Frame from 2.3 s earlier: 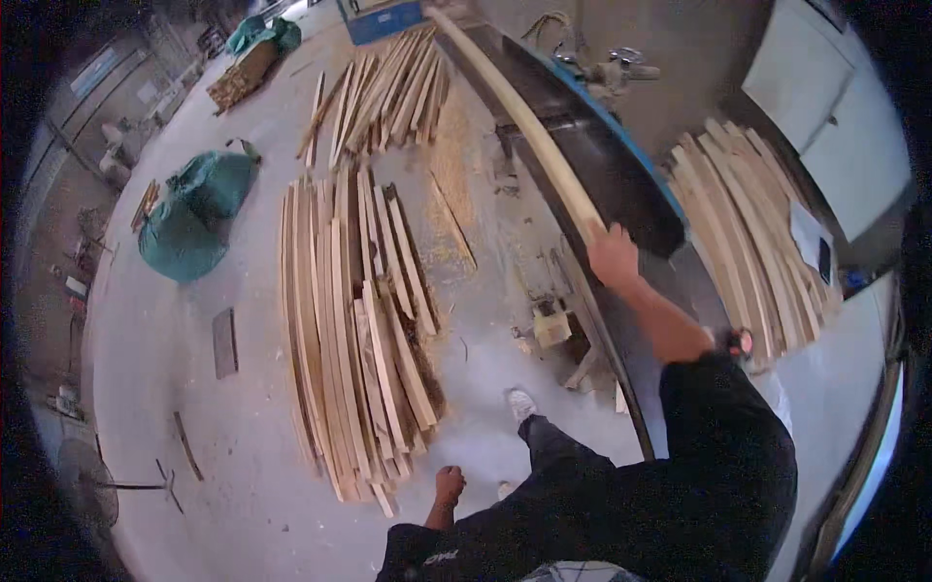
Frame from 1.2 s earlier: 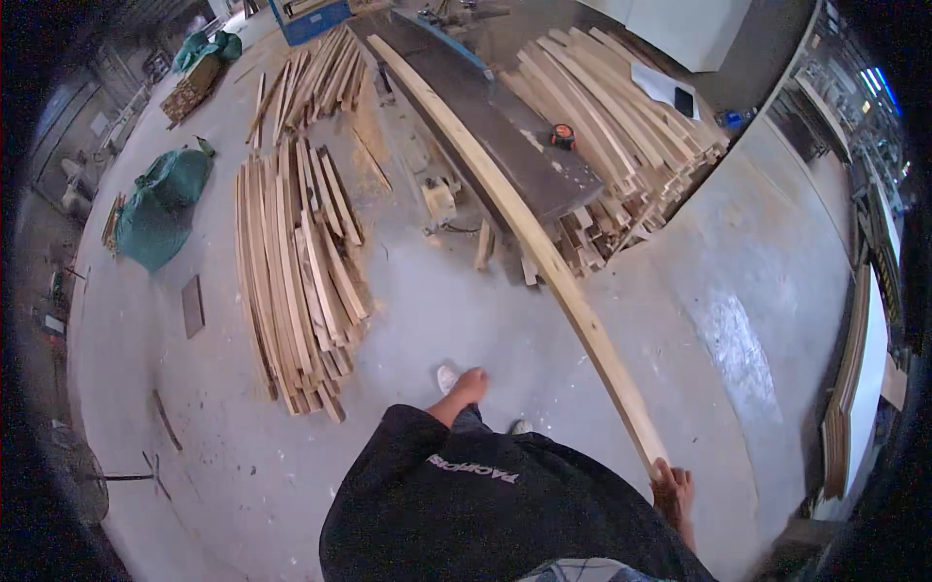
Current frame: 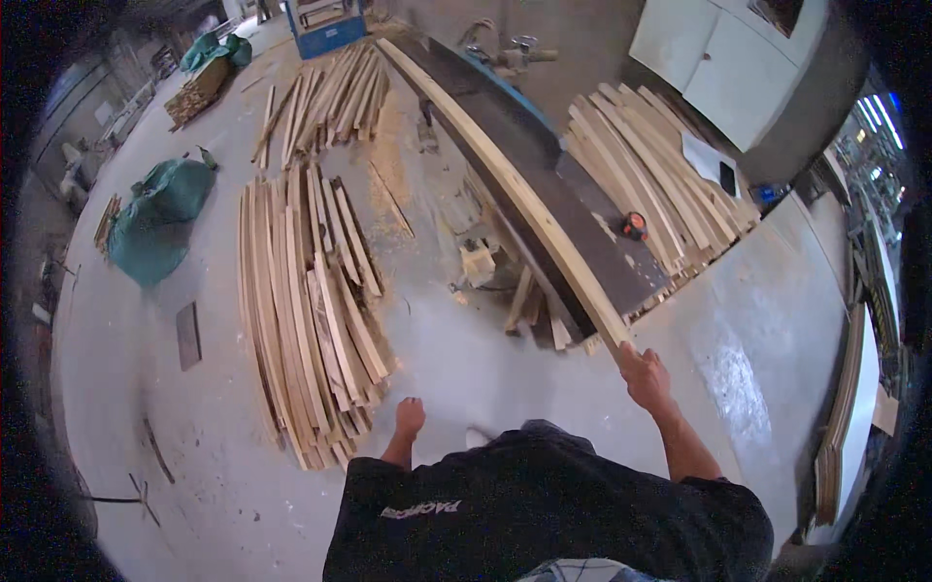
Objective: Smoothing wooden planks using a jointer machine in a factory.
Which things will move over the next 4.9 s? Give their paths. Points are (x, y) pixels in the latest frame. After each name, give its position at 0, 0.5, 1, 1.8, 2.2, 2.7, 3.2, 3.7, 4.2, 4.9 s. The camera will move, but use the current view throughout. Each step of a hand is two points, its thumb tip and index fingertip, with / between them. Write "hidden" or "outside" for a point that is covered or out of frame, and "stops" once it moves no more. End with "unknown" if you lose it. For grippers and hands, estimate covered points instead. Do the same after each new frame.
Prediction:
long pale wooden plank: (520, 191) (469, 122) (427, 77) (478, 147) (551, 246) (552, 257) (515, 196) (461, 114) (430, 79) (479, 141)
left hand: (422, 401)/(418, 405) (399, 426)/(404, 436) (394, 325)/(400, 332) (409, 398)/(407, 402) (448, 386)/(444, 391) (449, 388)/(445, 392) (421, 412)/(417, 417) (425, 383)/(426, 389) (410, 360)/(417, 366) (428, 401)/(424, 402)
right hand: (627, 375)/(625, 345) (554, 239)/(549, 216) (457, 125)/(458, 113) (554, 306)/(557, 273) (666, 493)/(680, 470) (664, 497)/(673, 477) (620, 388)/(625, 360) (526, 211)/(527, 191) (461, 120)/(462, 110) (559, 287)/(560, 266)

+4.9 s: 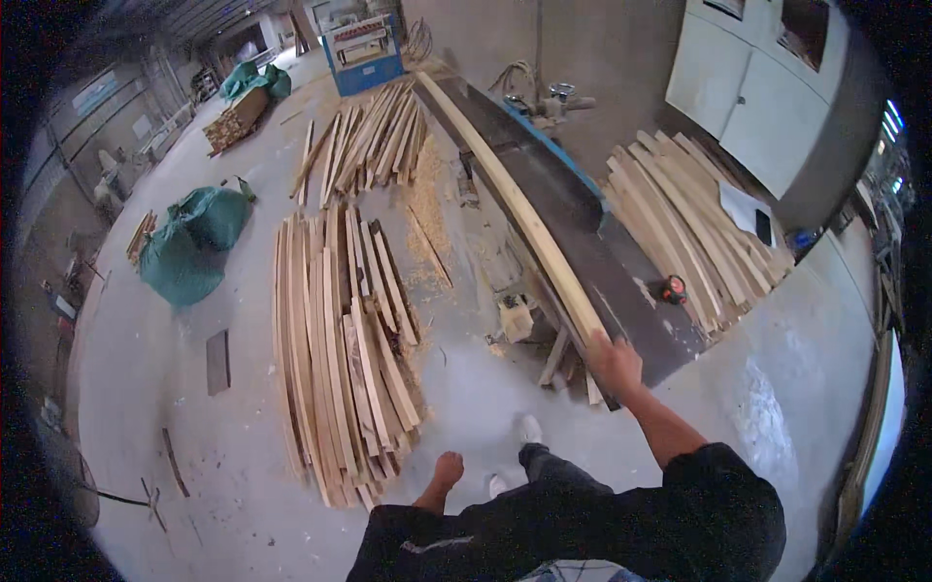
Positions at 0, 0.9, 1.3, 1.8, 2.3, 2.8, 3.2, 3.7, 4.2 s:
long pale wooden plank: (521, 205) (621, 374) (613, 352) (579, 285) (528, 211) (477, 140) (471, 132) (512, 202) (601, 323)
left hand: (460, 456)/(456, 456) (576, 488)/(569, 489) (508, 493)/(502, 495) (471, 462)/(468, 465) (437, 468)/(439, 475) (426, 409)/(430, 414) (428, 395)/(435, 400) (440, 461)/(437, 464) (505, 463)/(499, 465)
right hand: (598, 355)/(599, 334) outside/(713, 569) (697, 564)/(708, 542) (667, 478)/(676, 455) (607, 353)/(607, 331) (513, 201)/(515, 185) (499, 187)/(501, 172) (577, 335)/(579, 312) (669, 514)/(679, 490)

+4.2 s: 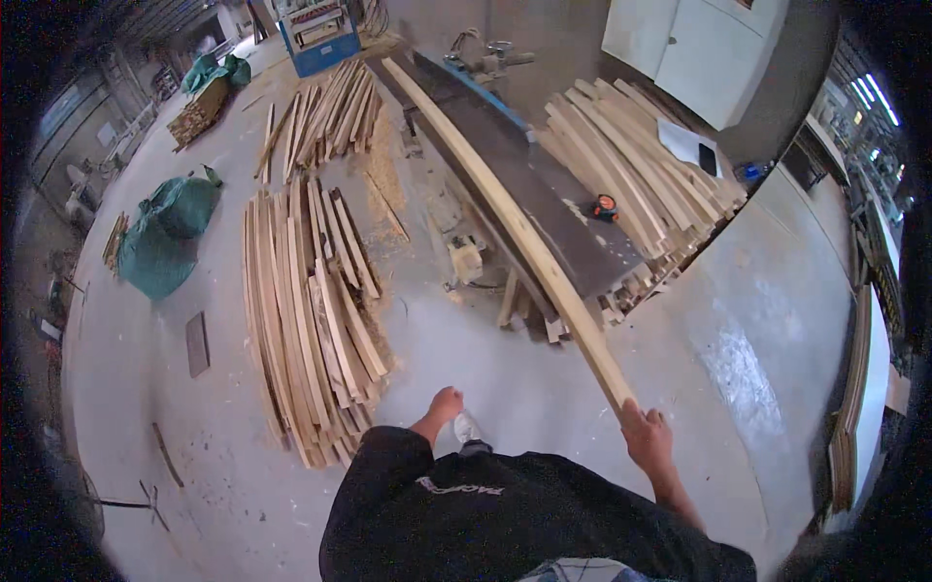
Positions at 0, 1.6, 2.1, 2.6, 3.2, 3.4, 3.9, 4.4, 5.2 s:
long pale wooden plank: (527, 236) (534, 229) (480, 156) (437, 104) (407, 81) (412, 88) (454, 163) (534, 276) (589, 355)
left hand: (462, 394)/(457, 398) (456, 390)/(453, 391) (415, 384)/(409, 385) (397, 344)/(397, 350) (385, 356)/(391, 362) (391, 369)/(396, 376) (416, 352)/(414, 354) (543, 300)/(539, 280) (622, 403)/(615, 378)
right hand: (626, 431)/(632, 403) (640, 422)/(640, 399) (577, 316)/(572, 289) (506, 188)/(503, 172) (436, 121)/(438, 111) (447, 142)/(451, 129) (525, 305)/(528, 278) (632, 494)/(642, 466) (688, 565)/(700, 544)

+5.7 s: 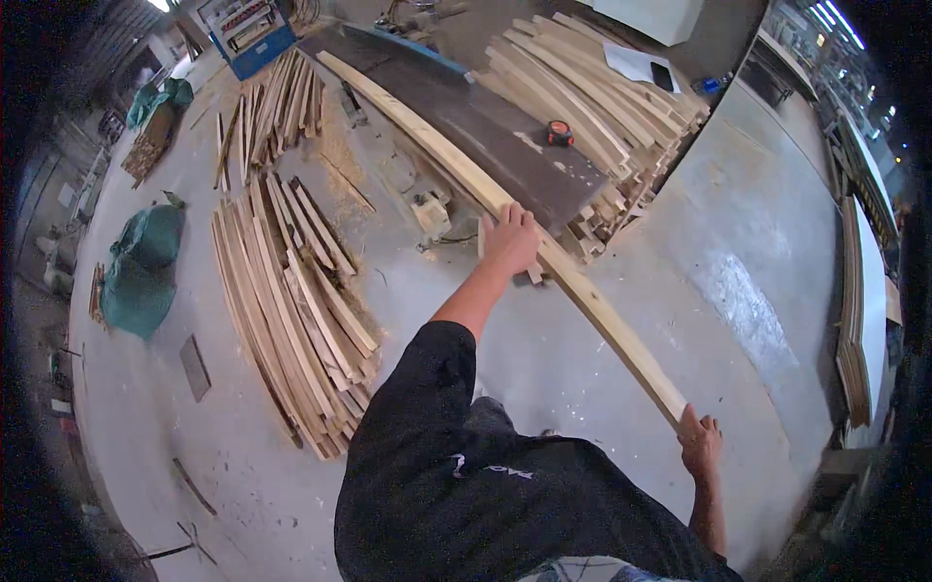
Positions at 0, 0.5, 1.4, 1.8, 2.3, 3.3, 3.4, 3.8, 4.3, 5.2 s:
long pale wooden plank: (518, 226) (448, 155) (376, 84) (346, 62) (347, 66) (523, 227) (547, 251) (588, 307) (572, 269) (471, 160)
left hand: (537, 237)/(524, 215) (464, 164)/(456, 146) (367, 142)/(363, 132) (362, 266)/(359, 268) (370, 311)/(367, 314) (536, 227)/(523, 207) (566, 262)/(554, 240) (653, 375)/(646, 347) (588, 303)/(578, 272) (463, 172)/(461, 153)
right hand: (684, 439)/(693, 407) (621, 355)/(625, 316) (455, 159)/(450, 134) (370, 91)/(373, 82) (381, 103)/(385, 92) (667, 432)/(675, 395) (685, 459)/(698, 423) (721, 509)/(736, 485) (699, 466)/(704, 443) (610, 340)/(607, 311)

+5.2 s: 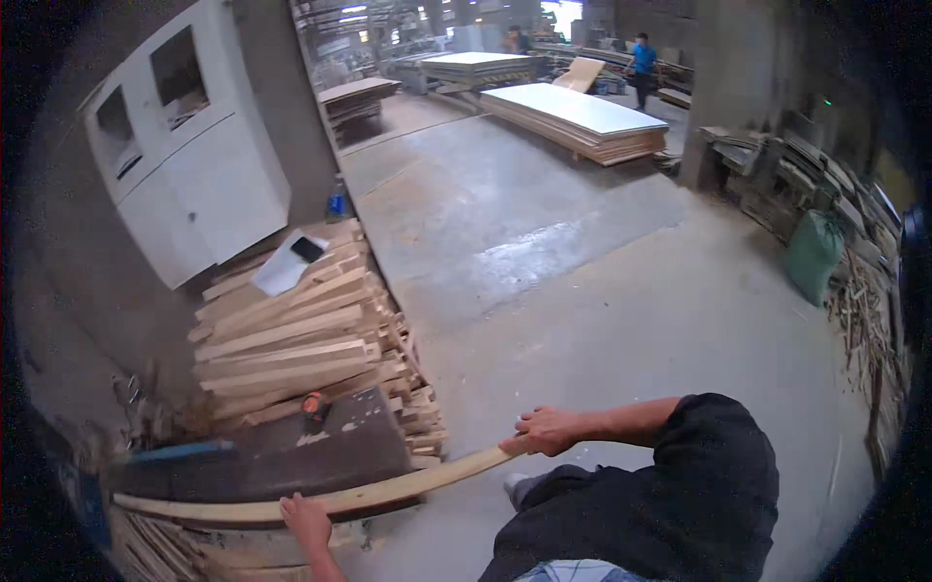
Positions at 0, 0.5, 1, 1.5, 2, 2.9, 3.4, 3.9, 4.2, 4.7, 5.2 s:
long pale wooden plank: (313, 505) (250, 508) (206, 504) (166, 502) (140, 499) (273, 518) (366, 496) (433, 465) (458, 468) (392, 481) (303, 495)
left hand: (317, 507)/(297, 496) (261, 508)/(248, 501) (250, 539)/(238, 532) outside outside (433, 561)/(429, 556) (385, 490)/(359, 487) (513, 464)/(495, 458) (485, 479)/(458, 465) (380, 498)/(354, 488) (289, 508)/(272, 495)
right hand: (533, 450)/(505, 446) (447, 484)/(422, 478) (363, 503)/(342, 494) (245, 496)/(239, 489) (196, 513)/(191, 502) (455, 496)/(439, 487) (631, 387)/(620, 379) (705, 324)/(700, 312) (702, 342)/(695, 336) (638, 379)/(619, 373) (545, 423)/(520, 424)

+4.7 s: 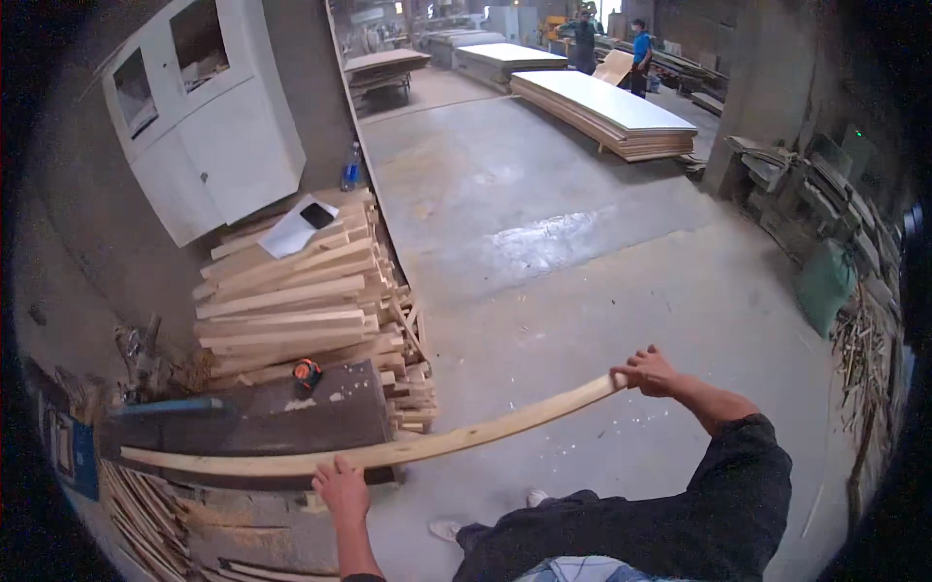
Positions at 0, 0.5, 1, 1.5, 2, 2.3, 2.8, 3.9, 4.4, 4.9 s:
long pale wooden plank: (371, 455) (284, 459) (238, 457) (205, 451) (164, 453) (146, 453) (145, 459) (380, 454) (366, 457) (281, 472)
left hand: (358, 470)/(335, 458) (271, 471)/(255, 457) (226, 471)/(222, 460) (342, 563)/(338, 562) (341, 571)/(349, 573) outside outside (451, 464)/(435, 448) (412, 469)/(394, 449) (279, 482)/(264, 464)
right hand: (633, 383)/(614, 374) (532, 415)/(506, 413) (441, 437)/(413, 433) (354, 436)/(330, 426) (239, 459)/(224, 448) (181, 458)/(174, 446) (199, 469)/(189, 451) (688, 344)/(686, 338) (676, 353)/(664, 336) (567, 424)/(537, 409)

